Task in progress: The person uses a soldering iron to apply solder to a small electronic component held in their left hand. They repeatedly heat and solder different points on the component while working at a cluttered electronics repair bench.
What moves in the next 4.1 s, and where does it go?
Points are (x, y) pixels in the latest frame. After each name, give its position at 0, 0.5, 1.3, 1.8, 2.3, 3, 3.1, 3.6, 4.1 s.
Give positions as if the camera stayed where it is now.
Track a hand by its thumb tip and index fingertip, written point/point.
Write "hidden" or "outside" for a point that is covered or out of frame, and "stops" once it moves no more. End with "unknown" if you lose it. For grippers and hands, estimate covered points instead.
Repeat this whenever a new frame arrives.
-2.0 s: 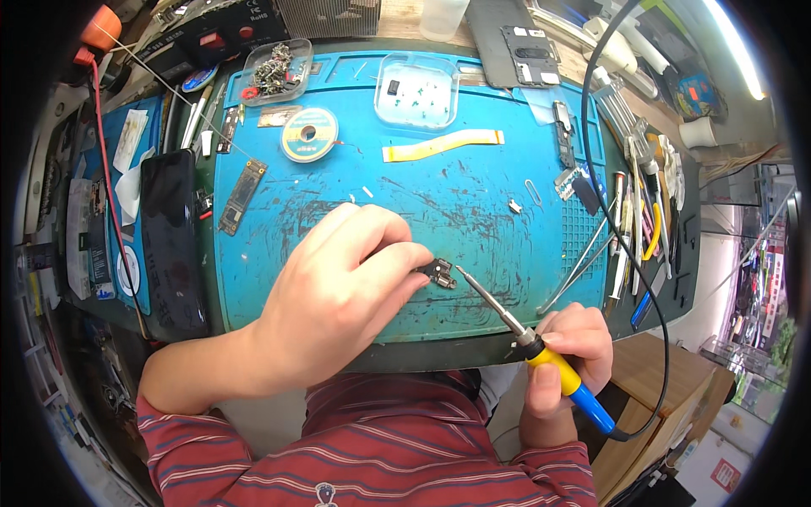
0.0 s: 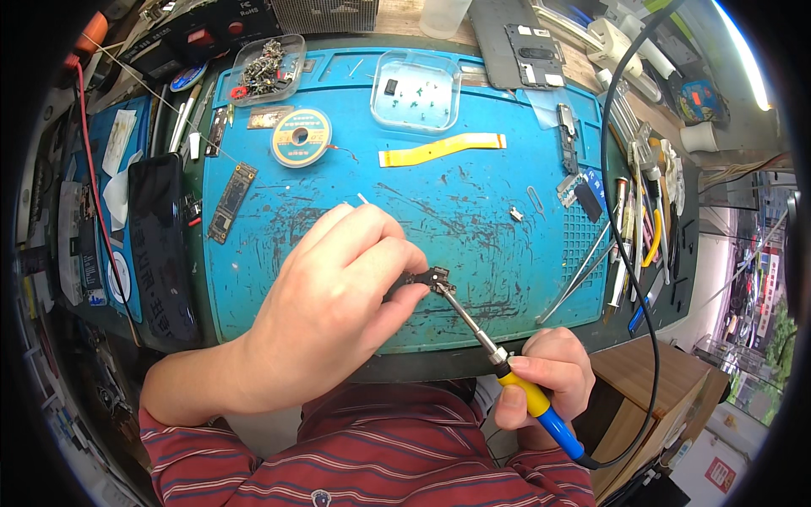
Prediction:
yellow and blue soldering iron: (509, 375) (512, 376) (508, 374) (543, 364) (556, 348) (580, 315) (587, 312) (563, 361) (532, 369)
short piece of solder wire: hidden hidden hidden hidden hidden hidden hidden (340, 289) (418, 289)
right hand: (500, 379)/(516, 360) (501, 384)/(522, 362) (500, 379)/(516, 360) (532, 388)/(556, 353) (545, 369)/(566, 330) (582, 343)/(590, 293) (587, 337)/(594, 290) (567, 372)/(574, 338) (533, 374)/(542, 353)

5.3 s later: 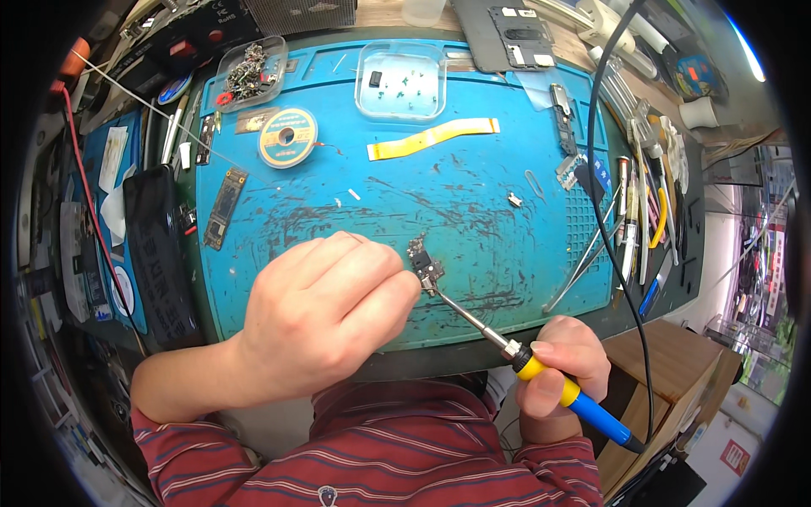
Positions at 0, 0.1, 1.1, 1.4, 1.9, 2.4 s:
yellow and blue soldering iron: (527, 364) (527, 364) (525, 368) (523, 365) (540, 371) (549, 345)
right hand: (529, 366)/(539, 346) (527, 368)/(537, 348) (522, 377)/(537, 353) (519, 370)/(533, 349) (533, 381)/(551, 355) (514, 370)/(559, 329)

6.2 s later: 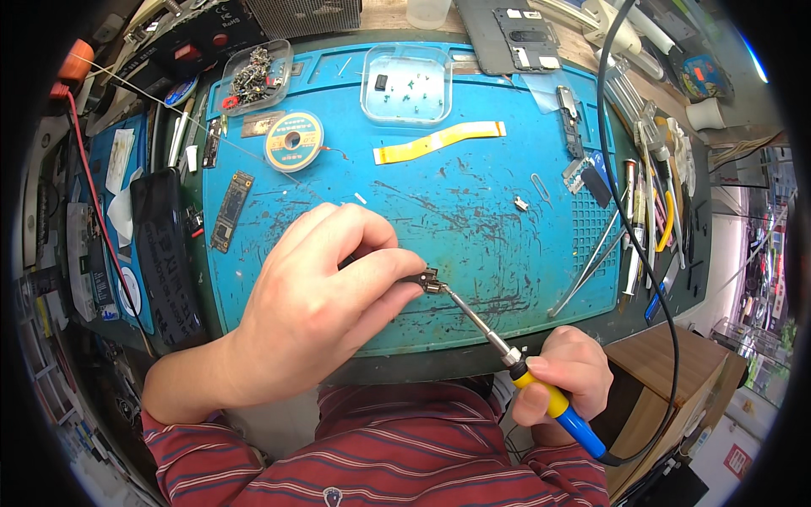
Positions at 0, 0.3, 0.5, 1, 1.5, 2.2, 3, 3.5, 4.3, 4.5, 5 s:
yellow and blue soldering iron: (522, 375) (520, 375) (519, 375) (520, 374) (548, 373) (574, 343) (547, 331) stops
right hand: (515, 380)/(533, 360) (514, 379)/(529, 360) (515, 377)/(528, 360) (516, 374)/(529, 359) (542, 387)/(563, 360) (579, 372)/(579, 326) (580, 350)/(553, 305) (585, 336)/(550, 300) (581, 337)/(551, 299) (587, 338)/(552, 307) (586, 336)/(553, 311)

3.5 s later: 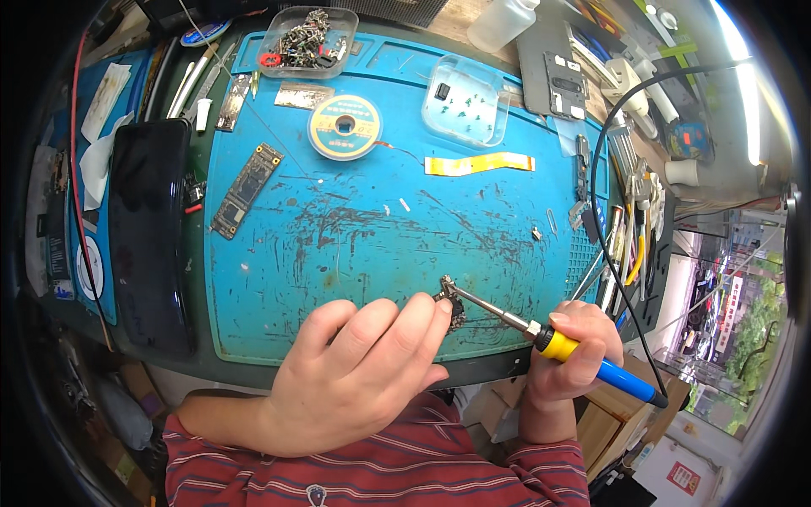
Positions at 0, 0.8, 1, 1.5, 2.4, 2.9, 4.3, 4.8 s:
right hand: (593, 351)/(554, 320) (588, 352)/(555, 319) (591, 352)/(553, 325) (589, 351)/(553, 329) (603, 366)/(566, 327) (589, 336)/(571, 322) (570, 336)/(549, 320) (572, 334)/(548, 318)

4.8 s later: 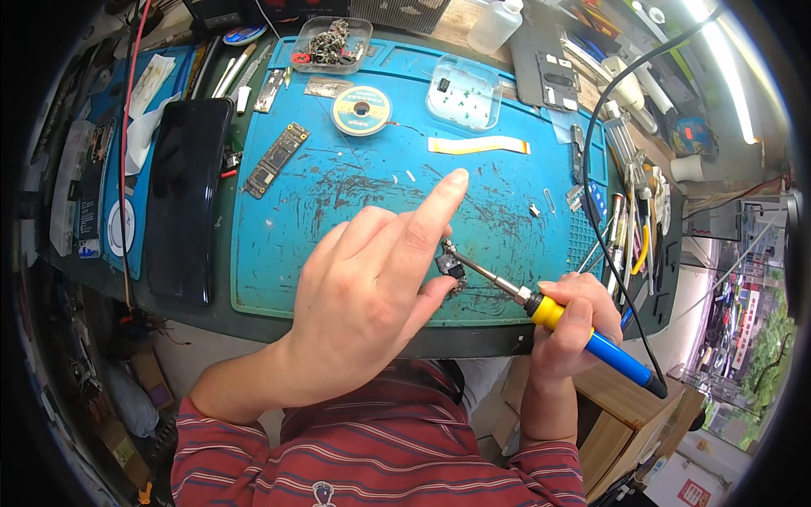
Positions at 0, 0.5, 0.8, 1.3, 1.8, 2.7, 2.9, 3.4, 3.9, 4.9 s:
yellow and blue soldering iron: (542, 308) (556, 313) (559, 315) (572, 314) (743, 306) hidden (682, 309) (534, 346) (533, 341) (542, 315)
left hand: (426, 283)/(457, 179) (426, 284)/(454, 174) (429, 285)/(463, 182) (416, 271)/(456, 196) (417, 279)/(485, 256) (407, 281)/(473, 233) (400, 281)/(464, 228) (410, 281)/(468, 225) (413, 278)/(453, 243) (418, 269)/(443, 241)
right hand: (570, 301)/(548, 288) (588, 314)/(560, 294) (598, 322)/(566, 301) (599, 322)/(582, 295) (746, 314)/(747, 283) unknown

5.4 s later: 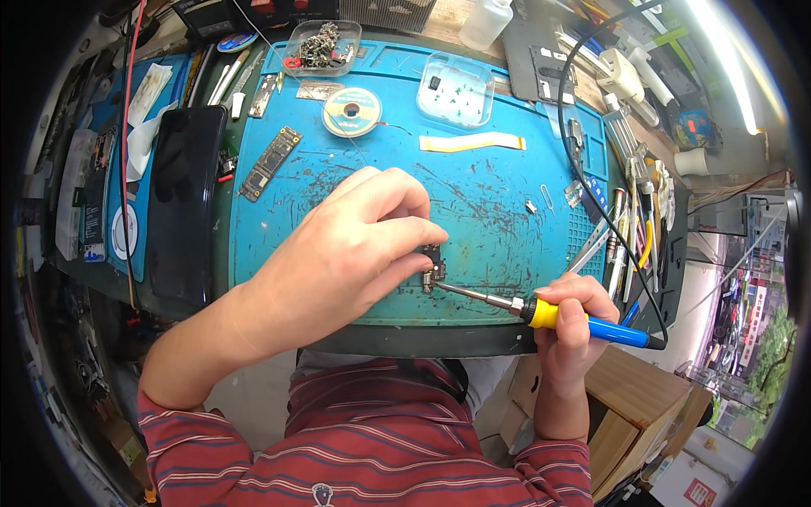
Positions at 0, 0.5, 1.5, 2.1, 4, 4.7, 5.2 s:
yellow and blue soldering iron: (543, 314) (547, 313) (535, 311) (563, 314) hidden (594, 460) (551, 467)
small black circuit board with connector: (432, 265) (432, 265) (432, 265) (424, 260) (421, 241) (415, 260) (414, 259)

